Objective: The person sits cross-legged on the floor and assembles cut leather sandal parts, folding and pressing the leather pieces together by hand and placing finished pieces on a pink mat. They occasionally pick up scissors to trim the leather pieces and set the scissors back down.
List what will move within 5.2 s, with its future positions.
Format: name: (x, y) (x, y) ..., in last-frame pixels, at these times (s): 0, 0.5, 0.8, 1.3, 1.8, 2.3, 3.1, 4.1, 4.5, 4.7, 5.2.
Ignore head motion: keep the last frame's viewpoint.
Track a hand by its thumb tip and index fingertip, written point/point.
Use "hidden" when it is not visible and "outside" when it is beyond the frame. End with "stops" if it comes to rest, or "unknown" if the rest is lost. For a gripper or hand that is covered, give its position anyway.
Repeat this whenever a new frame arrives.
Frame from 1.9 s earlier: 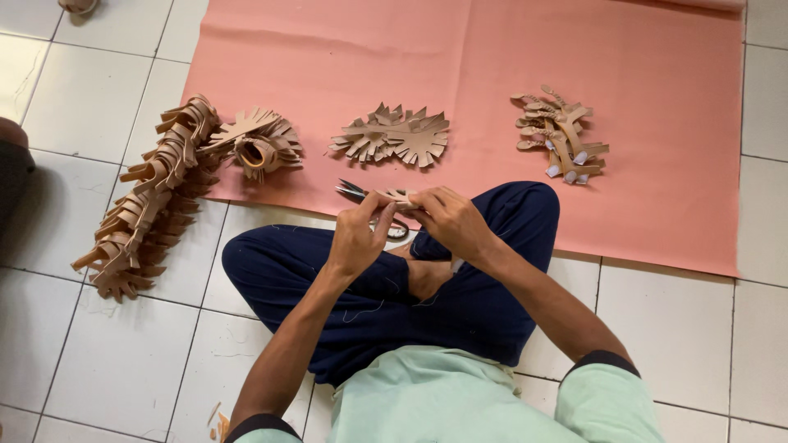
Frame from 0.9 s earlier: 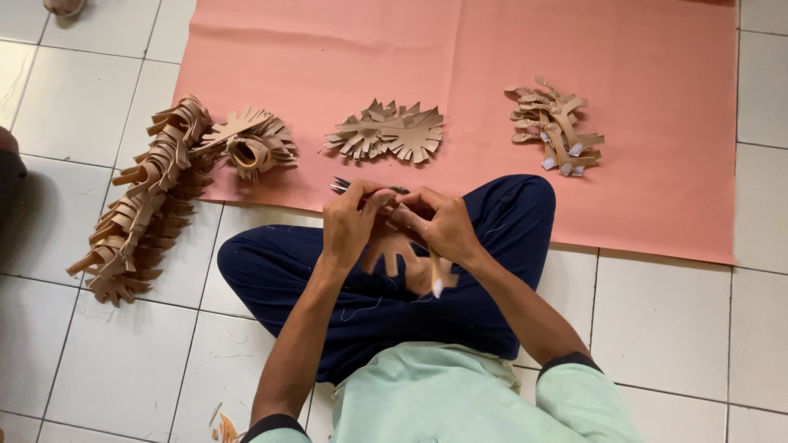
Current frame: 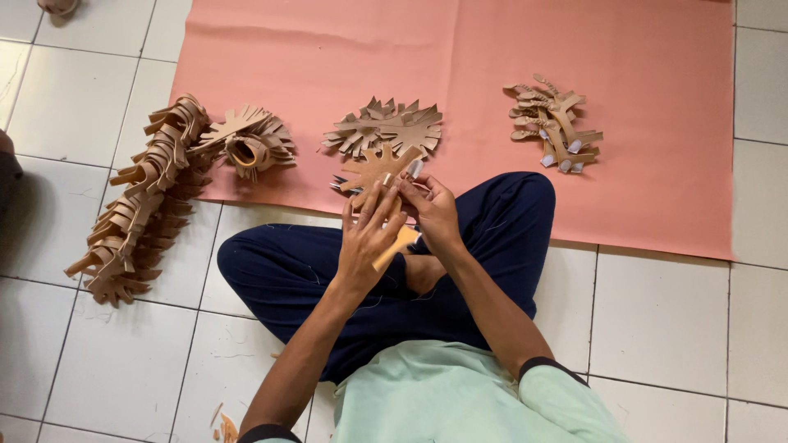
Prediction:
fan-shaped leather sandal upper: (379, 174) (375, 169) (379, 159) (373, 169) (352, 192) (357, 192) (382, 192) (234, 123) (232, 120) (234, 122) (232, 129)
Y-shaped leather strap: (399, 240) (394, 202) (387, 200) (388, 211) (384, 213) (389, 225) (398, 227) (248, 141) (245, 136) (244, 142) (247, 151)
left hand: (398, 228)/(402, 212) (405, 240)/(408, 230) (371, 216)/(363, 199) (372, 209)/(385, 201) (359, 218)/(367, 204) (365, 227)/(373, 219) (366, 230)/(377, 219) (192, 127)/(183, 119) (185, 114)/(162, 115) (219, 135)/(201, 128) (342, 168)/(340, 163)
right hand: (407, 181)/(402, 177) (399, 175)/(397, 173) (417, 183)/(401, 178) (396, 200)/(393, 187) (393, 201)/(391, 193) (385, 217)/(383, 208) (390, 224)/(389, 207) (363, 216)/(357, 201) (330, 202)/(329, 194) (343, 191)/(341, 183) (543, 76)/(559, 57)

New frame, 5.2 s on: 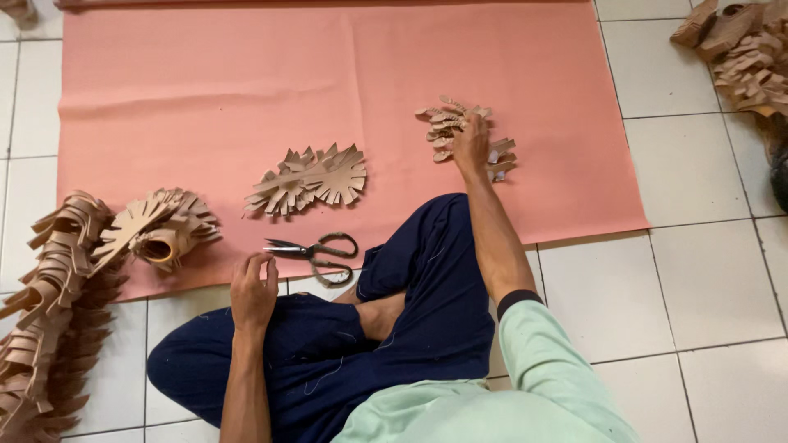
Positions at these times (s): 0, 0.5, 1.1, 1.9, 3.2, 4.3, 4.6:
black metal scissors: (310, 253) (310, 253) (310, 253) (310, 253) (375, 271) (382, 260) (381, 244)
Y-shaped leather strap: (475, 138) (481, 110) (374, 256) (273, 305) (266, 345) (254, 346) (253, 324)
left hand: (273, 259)/(269, 254) (331, 244)/(329, 236) (362, 271)/(358, 261) (254, 307)/(251, 287) (241, 343)/(229, 322) (242, 351)/(226, 335) (235, 336)/(215, 315)
right hand: (456, 119)/(467, 99) (478, 134)/(492, 128) (386, 289)/(401, 274) (292, 286)/(291, 275) (339, 345)/(333, 306) (326, 337)/(339, 306) (321, 320)/(333, 287)

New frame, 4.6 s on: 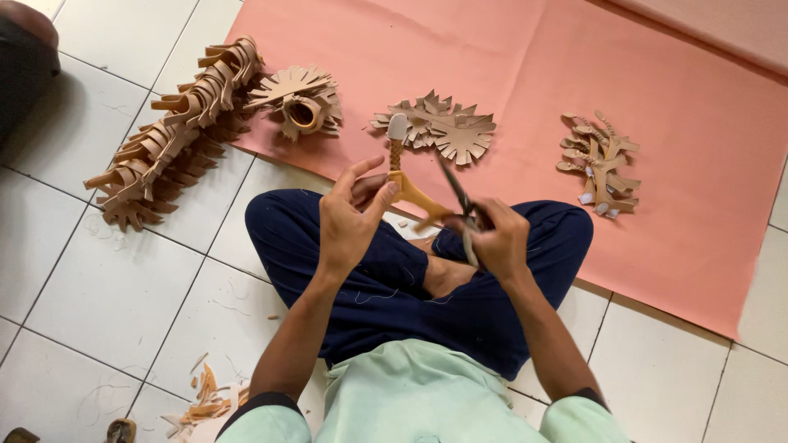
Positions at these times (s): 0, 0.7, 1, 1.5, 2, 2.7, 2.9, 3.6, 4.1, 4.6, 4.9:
black metal scissors: (468, 212) (411, 198) stops
Y-shaped leather strap: (408, 190) (406, 217) (429, 194) (435, 227) (462, 250) (530, 165) (526, 175) (518, 164) (493, 204) (481, 270) (486, 281)
fan-shaped leather sandal upper: (462, 133) (462, 133) (462, 133) (462, 133) (462, 133) (462, 133) (462, 133) (460, 126) (447, 122) (436, 153) (437, 159)
left hand: (392, 190)/(381, 166) (413, 184)/(437, 182) (419, 189)/(418, 181) (434, 222)/(426, 198) (460, 205)/(462, 196) (491, 72)/(485, 71) (470, 61)/(460, 78) (531, 81)/(531, 71) (470, 135)/(472, 122) (449, 198)/(450, 175) (442, 202)/(450, 187)
right hand: (444, 225)/(469, 203) (423, 191)/(425, 167) (432, 204)/(437, 169) (434, 229)/(437, 215) (466, 211)/(468, 212) (535, 109)/(531, 113) (532, 120)/(528, 124) (540, 110)/(530, 118) (513, 147)/(506, 145) (477, 208)/(473, 196) (469, 219)/(465, 205)

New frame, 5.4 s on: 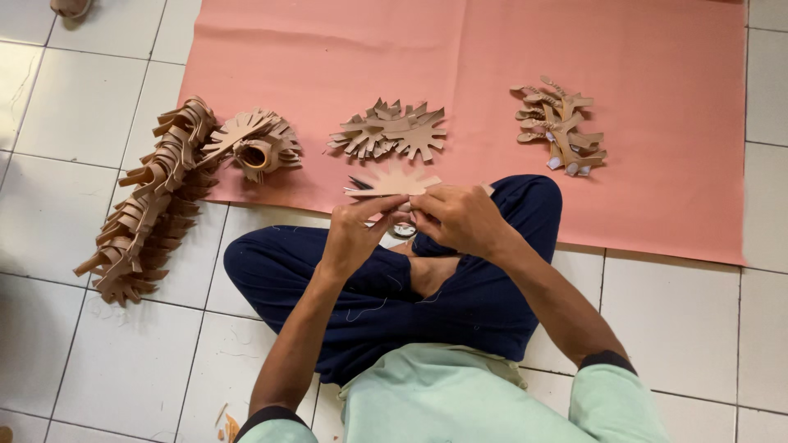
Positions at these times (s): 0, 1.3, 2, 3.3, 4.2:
Y-shaped leather strap: (414, 207) (400, 220) (420, 247) (426, 266) (391, 224)
fan-shaped leather sandal upper: (394, 185) (395, 210) (386, 168) (404, 195) (383, 174)
left hand: (400, 213)/(402, 193) (395, 227)/(396, 213) (384, 203)/(378, 187) (394, 210)/(387, 206) (404, 229)/(405, 217)
right hand: (415, 216)/(416, 204) (403, 229)/(407, 216) (402, 205)/(404, 187) (395, 216)/(399, 202) (406, 192)/(397, 182)

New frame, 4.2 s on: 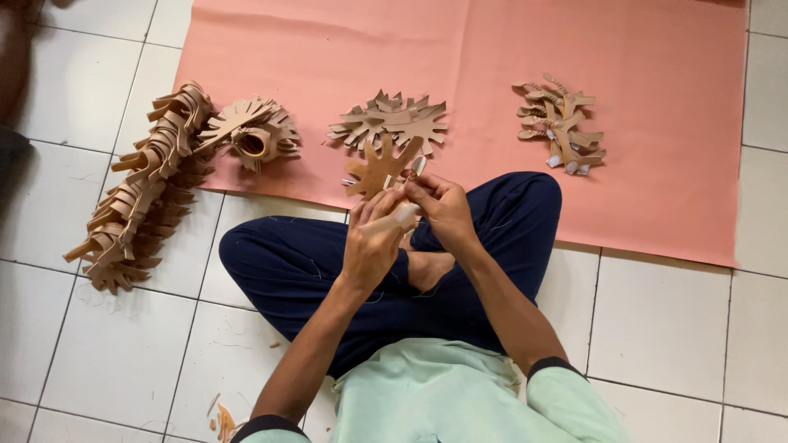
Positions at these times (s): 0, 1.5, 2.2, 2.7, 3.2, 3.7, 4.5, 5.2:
Y-shaped leather strap: (394, 217) (398, 206) (401, 219) (388, 216) (319, 155) (248, 125) stops
fan-shaped leather sandal upper: (383, 167) (381, 163) (370, 185) (376, 181) (304, 127) (228, 103) (233, 94) (236, 105)
left hand: (407, 221)/(409, 210) (388, 202)/(397, 195) (371, 208)/(388, 204) (376, 224)/(378, 208) (282, 162)/(286, 148) (190, 92)/(177, 94) (278, 98)/(272, 59) (309, 124)/(308, 123)
right hand: (410, 184)/(401, 174) (403, 197)/(400, 181) (403, 198)/(397, 190) (389, 221)/(383, 199) (363, 187)/(361, 160) (345, 182)/(344, 170) (419, 143)/(424, 131) (515, 96)/(529, 88)

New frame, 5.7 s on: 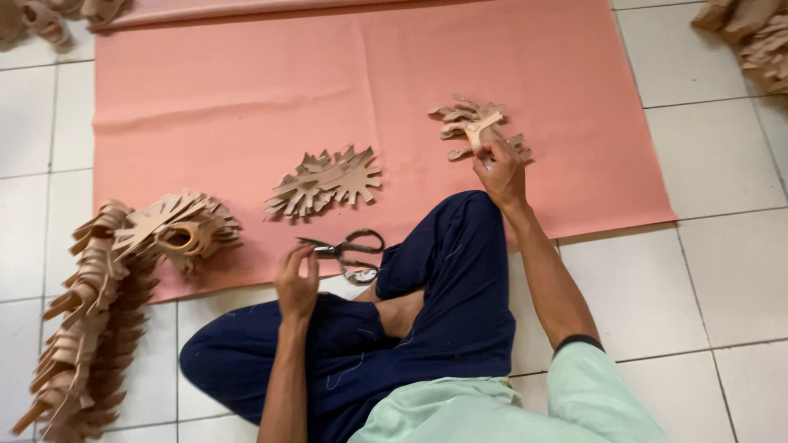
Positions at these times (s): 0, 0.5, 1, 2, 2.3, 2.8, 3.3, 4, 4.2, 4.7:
Y-shaped leather strap: (477, 129) (356, 250) (355, 260) (344, 272) (378, 312) (395, 294) (405, 262) (416, 240) (409, 241) (392, 301)
fan-shaped leather sandal upper: (348, 178) (348, 178) (348, 178) (348, 178) (348, 178) (348, 178) (348, 178) (355, 175) (348, 178) (332, 208)
left hand: (314, 252)/(312, 245) (323, 248)/(325, 233) (311, 266)/(315, 258) (344, 270)/(324, 246) (360, 265)/(358, 256) (378, 251)/(378, 243) (357, 215)/(350, 210) (374, 158)/(374, 139) (365, 164)/(354, 161) (332, 266)/(327, 245)
right hand: (471, 155)/(479, 150) (372, 273)/(382, 265) (369, 286)/(381, 275) (355, 272)/(351, 259) (368, 274)/(365, 268) (386, 258)/(380, 253) (400, 211)/(394, 215) (406, 189)/(403, 193) (404, 192)/(400, 194) (375, 249)/(368, 246)

